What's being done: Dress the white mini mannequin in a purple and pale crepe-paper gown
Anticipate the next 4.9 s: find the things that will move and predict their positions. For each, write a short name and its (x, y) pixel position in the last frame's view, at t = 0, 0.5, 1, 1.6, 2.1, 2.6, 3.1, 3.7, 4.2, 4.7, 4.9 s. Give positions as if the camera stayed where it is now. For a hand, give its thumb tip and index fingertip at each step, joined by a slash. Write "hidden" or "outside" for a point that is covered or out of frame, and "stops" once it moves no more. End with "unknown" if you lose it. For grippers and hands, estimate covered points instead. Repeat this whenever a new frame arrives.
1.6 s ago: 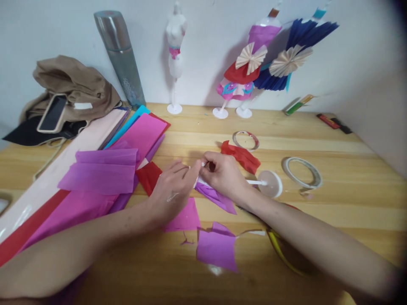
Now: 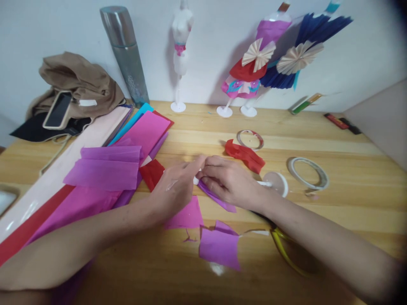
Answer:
pale crepe-paper sash: hidden hidden (203, 179) (207, 182) (206, 178) (208, 174) (210, 169) (205, 177) stops
right hand: (204, 177)/(199, 182) (205, 175)/(202, 183) (210, 175)/(206, 183) (212, 180)/(214, 185) (212, 178)/(208, 185) (207, 179)/(200, 184) (211, 185)/(210, 188) (209, 175)/(206, 178) (205, 173)/(201, 177) (203, 172)/(207, 179) (203, 177)/(202, 184)

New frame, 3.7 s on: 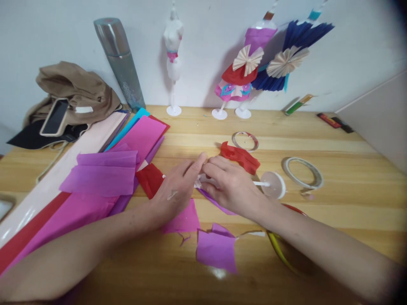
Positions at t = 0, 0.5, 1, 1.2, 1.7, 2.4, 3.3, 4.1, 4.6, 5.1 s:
white mini mannequin in purple and pale paper gown: (207, 183) (207, 182) (206, 183) (206, 183) (207, 184) (209, 186) (210, 183) (210, 180) (221, 163) (194, 149)
pale crepe-paper sash: (200, 180) (199, 178) (199, 177) (198, 178) (199, 181) (200, 186) (200, 179) (200, 179) (213, 157) (191, 137)
left hand: (195, 176)/(208, 155) (192, 176)/(207, 156) (190, 174)/(205, 154) (189, 175)/(204, 153) (187, 176)/(205, 157) (188, 175)/(204, 161) (188, 174)/(203, 160) (186, 176)/(204, 173) (151, 111)/(183, 115) (186, 158)/(200, 137)
right hand: (204, 179)/(202, 181) (200, 176)/(197, 181) (198, 175)/(202, 182) (198, 181)/(198, 188) (201, 187)/(198, 193) (205, 189)/(197, 195) (237, 189)/(221, 178) (232, 180)/(223, 172) (231, 177)/(226, 181) unknown

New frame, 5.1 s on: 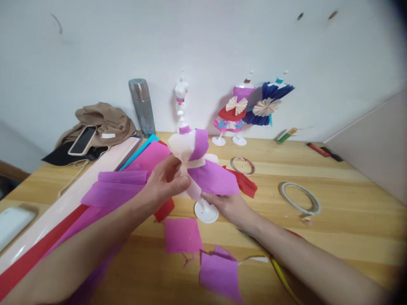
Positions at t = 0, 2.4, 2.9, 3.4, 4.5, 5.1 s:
white mini mannequin in purple and pale paper gown: (198, 171) hidden (214, 178) (208, 176) (210, 179) (213, 177)
pale crepe-paper sash: (196, 163) hidden hidden (207, 176) (211, 176) (213, 177)
left hand: (193, 177)/(203, 162) (229, 146)/(225, 126) (237, 182)/(227, 171) (210, 178)/(214, 162) (217, 189)/(216, 168) (221, 189)/(218, 170)

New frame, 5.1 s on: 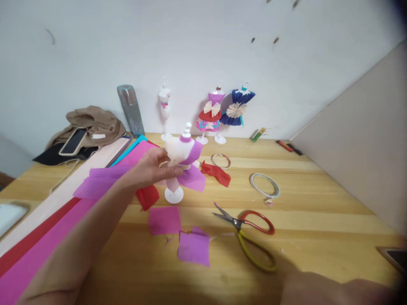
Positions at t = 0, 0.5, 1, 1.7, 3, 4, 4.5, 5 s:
white mini mannequin in purple and pale paper gown: (182, 166) (177, 165) (182, 162) (200, 152) (188, 160) (183, 170) (185, 176) (187, 191)
pale crepe-paper sash: (184, 167) (181, 149) (185, 149) (202, 143) hidden (182, 172) (182, 175) (180, 190)
left hand: (185, 173)/(189, 162) (187, 149)/(177, 160) (189, 150)/(184, 157) (177, 147)/(176, 153) (193, 159)/(191, 148) (180, 171)/(189, 158) (150, 170)/(166, 123) (173, 182)/(175, 180)

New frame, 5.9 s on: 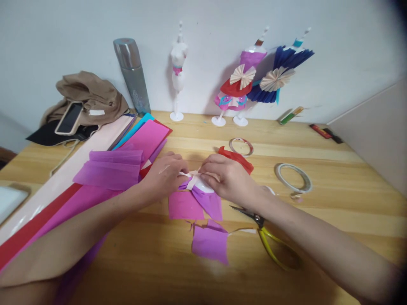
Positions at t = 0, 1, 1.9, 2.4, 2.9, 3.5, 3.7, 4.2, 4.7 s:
pale crepe-paper sash: (193, 179) hidden (197, 176) hidden hidden (196, 175) (197, 168) stops
left hand: (185, 174)/(185, 177) (192, 170)/(189, 174) (196, 168)/(194, 170) (205, 172)/(199, 177) unknown

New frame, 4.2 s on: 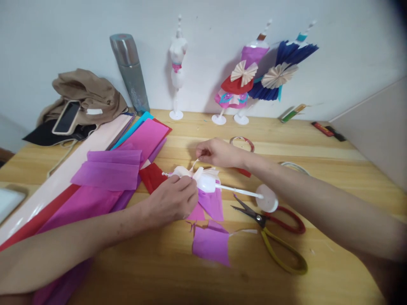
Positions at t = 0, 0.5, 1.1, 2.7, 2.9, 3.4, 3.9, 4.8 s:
left hand: (191, 193)/(190, 193) (193, 186)/(192, 187) (193, 186)/(192, 187) (186, 177)/(188, 184) (187, 177)/(188, 184) (189, 174)/(188, 180) (189, 175)/(194, 174) (189, 176)/(192, 178)
right hand: (202, 159)/(198, 162) (201, 161)/(197, 165) (194, 157)/(186, 159) (201, 169)/(196, 166) (201, 167)/(197, 164) (202, 164)/(199, 162) (206, 165)/(205, 159) (201, 178)/(197, 173)

